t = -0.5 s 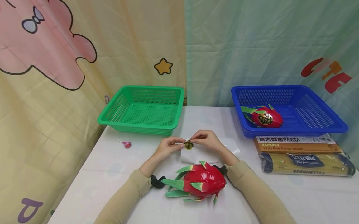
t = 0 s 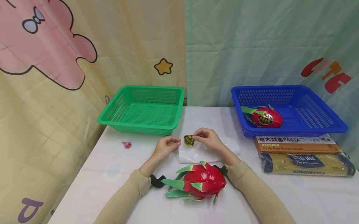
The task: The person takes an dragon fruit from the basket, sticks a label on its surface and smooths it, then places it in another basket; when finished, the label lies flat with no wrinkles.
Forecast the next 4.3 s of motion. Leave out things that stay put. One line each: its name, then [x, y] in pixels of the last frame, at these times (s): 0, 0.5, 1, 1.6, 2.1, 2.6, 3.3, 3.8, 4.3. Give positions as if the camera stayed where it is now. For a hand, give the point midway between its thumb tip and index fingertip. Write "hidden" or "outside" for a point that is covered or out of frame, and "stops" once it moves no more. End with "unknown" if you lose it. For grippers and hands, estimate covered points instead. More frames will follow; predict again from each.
round black and gold label: [189, 141] [199, 132] [210, 165] [208, 173] [209, 174] stops
left hand: [179, 143] [180, 145] [201, 178] [198, 174] [199, 176] [198, 175] [199, 177] [203, 176] [204, 170]
right hand: [192, 138] [204, 131] [214, 160] [207, 166] [207, 167] [205, 166] [207, 167] [204, 171] [204, 172]

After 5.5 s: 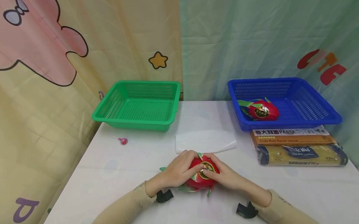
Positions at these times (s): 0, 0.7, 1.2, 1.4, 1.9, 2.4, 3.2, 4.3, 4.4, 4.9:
red dragon fruit: [199, 172] [199, 172] [199, 172] [200, 172] [199, 171] [200, 174] [202, 176] [205, 179] [209, 179] [263, 124]
round black and gold label: [206, 170] [205, 170] [205, 169] [205, 169] [203, 167] [205, 170] [208, 175] [212, 180] [217, 180] [278, 131]
left hand: [201, 164] [204, 171] [203, 170] [202, 169] [200, 167] [202, 167] [204, 173] [200, 178] [203, 176] [218, 117]
right hand: [201, 163] [203, 160] [202, 164] [202, 162] [202, 164] [203, 164] [205, 164] [209, 177] [214, 176] [275, 129]

